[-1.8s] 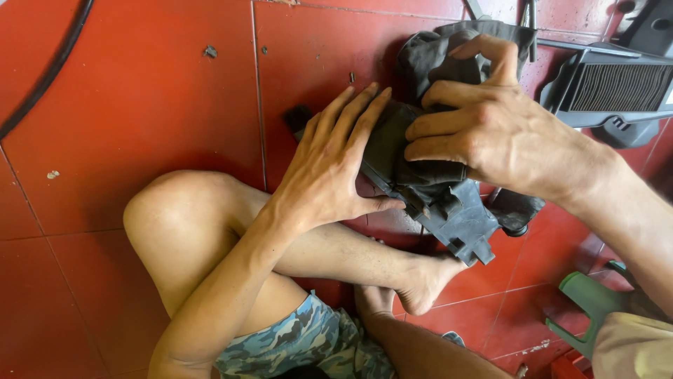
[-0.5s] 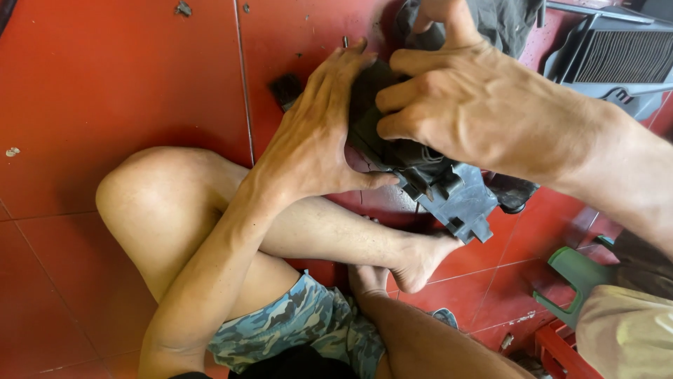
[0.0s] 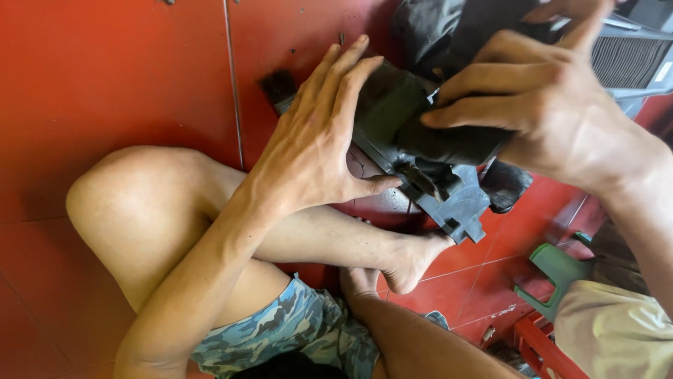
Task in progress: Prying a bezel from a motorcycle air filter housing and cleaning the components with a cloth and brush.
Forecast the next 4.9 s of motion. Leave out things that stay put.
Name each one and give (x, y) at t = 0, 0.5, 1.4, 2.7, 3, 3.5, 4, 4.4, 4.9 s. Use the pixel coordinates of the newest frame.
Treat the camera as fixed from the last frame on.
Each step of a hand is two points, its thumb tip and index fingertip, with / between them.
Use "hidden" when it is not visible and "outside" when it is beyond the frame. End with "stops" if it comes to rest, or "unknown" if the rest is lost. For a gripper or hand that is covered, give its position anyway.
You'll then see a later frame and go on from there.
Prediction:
black plastic air filter housing: (405, 153) (404, 167) (395, 158) (387, 149) (407, 145) (441, 175) (448, 168) (445, 157) (443, 158)
dark grey cloth with yellow bicycle print: (463, 63) (435, 77) (426, 56) (428, 46) (479, 47) (484, 89) (495, 96) (485, 91) (482, 99)
left hand: (384, 184)/(374, 62) (383, 192)/(372, 61) (387, 185)/(358, 59) (395, 181)/(323, 66) (391, 176)/(343, 64) (418, 75)/(418, 41) (440, 126)/(455, 84) (427, 120)/(444, 77) (428, 121)/(443, 79)
right hand: (462, 129)/(439, 123) (468, 151)/(416, 145) (475, 126)/(409, 116) (477, 138)/(412, 123) (561, 124)/(497, 75) (531, 163)/(551, 138) (497, 157)/(506, 147) (483, 155)/(496, 138) (480, 159)/(502, 152)

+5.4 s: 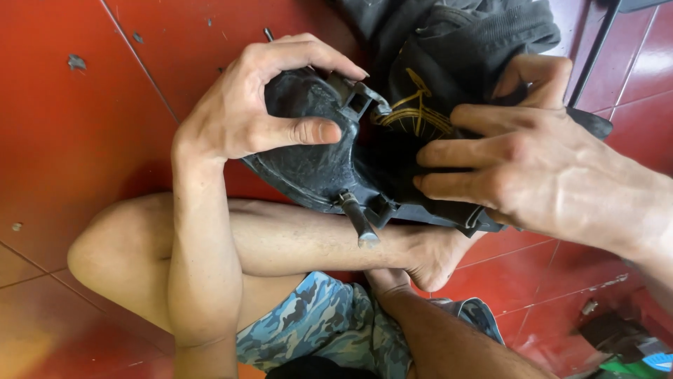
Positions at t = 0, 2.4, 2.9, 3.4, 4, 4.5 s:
black plastic air filter housing: (363, 179) (337, 221) outside (192, 315) (444, 56) (494, 35)
dark grey cloth with yellow bicycle print: (452, 68) hidden outside outside (640, 265) (533, 168)
left hand: (340, 147)/(355, 80) (205, 212)/(218, 150) outside outside (245, 171)/(250, 130) outside/(345, 36)

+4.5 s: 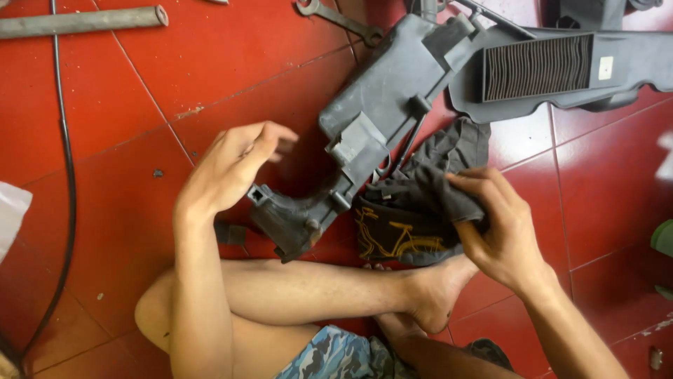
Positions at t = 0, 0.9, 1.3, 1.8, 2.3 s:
black plastic air filter housing: (368, 132) (350, 104) (349, 103) (347, 102) (356, 82)
dark grey cloth with yellow bicycle print: (426, 200) (390, 167) (394, 173) (403, 167) (415, 160)
left hand: (270, 129)/(295, 144) (328, 136)/(345, 124) (329, 135)/(345, 123) (327, 138)/(343, 124) (353, 167)/(353, 120)
right hand: (457, 208)/(447, 179) (392, 177)/(373, 147) (405, 182)/(392, 150) (424, 156)/(417, 124) (425, 181)/(413, 145)

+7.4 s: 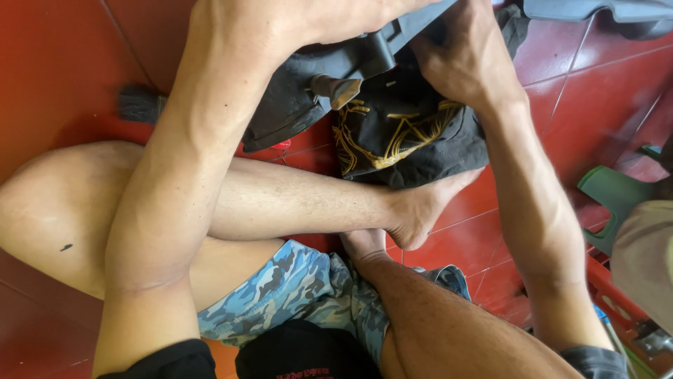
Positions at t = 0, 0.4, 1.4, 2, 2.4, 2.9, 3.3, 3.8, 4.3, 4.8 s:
black plastic air filter housing: hidden hidden outside outside outside outside outside outside (393, 34) (393, 35)
dark grey cloth with yellow bicycle print: (410, 132) (425, 128) (458, 116) (455, 108) (452, 110) (454, 107) (439, 107) (446, 105) (444, 101) (438, 100)
right hand: (424, 38)/(422, 24) (424, 39)/outside (443, 120)/(420, 82) (413, 115)/(417, 92) (422, 107)/(424, 97) (423, 124)/(425, 108) (411, 109)/(434, 112) (412, 110)/(405, 76) (363, 118)/(351, 104) (359, 119)/(355, 105)

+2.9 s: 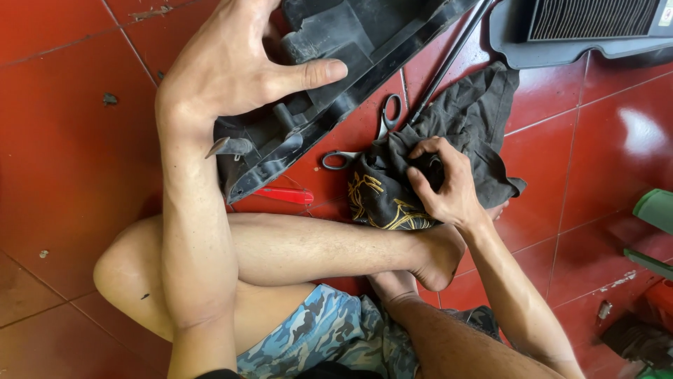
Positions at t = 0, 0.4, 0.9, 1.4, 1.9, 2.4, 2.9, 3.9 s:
black plastic air filter housing: (331, 89) (325, 86) (319, 89) (360, 111) (360, 112) (379, 56) stops
dark grey cloth with yellow bicycle print: (442, 153) (431, 153) (434, 151) (430, 149) (423, 149) (427, 159) (431, 160) (423, 152)
left hand: (332, 75)/outside (326, 72)/(309, 17) (334, 74)/(308, 26) (384, 74)/(347, 58) (381, 75)/(347, 61) (392, 79)/outside (393, 80)/outside (393, 76)/outside
right hand: (416, 170)/(415, 156) (407, 158)/(427, 159) (407, 158)/(392, 133) (365, 170)/(352, 161) (360, 172)/(355, 161) (352, 171)/(351, 163) (351, 165)/(348, 147) (357, 159)/(348, 148)

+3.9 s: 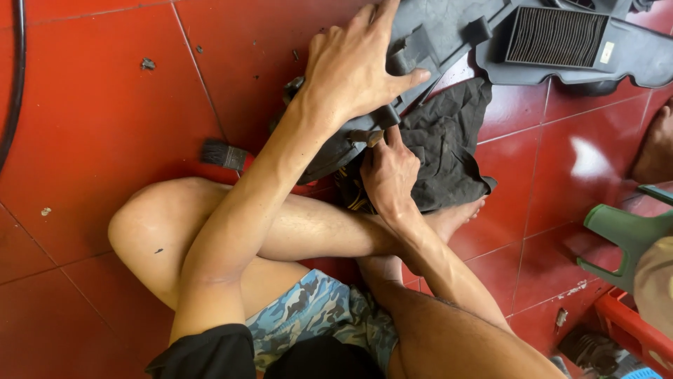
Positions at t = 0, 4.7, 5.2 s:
right hand: (375, 151)/(368, 140) (362, 159)/(353, 145) (365, 162)/(373, 168)

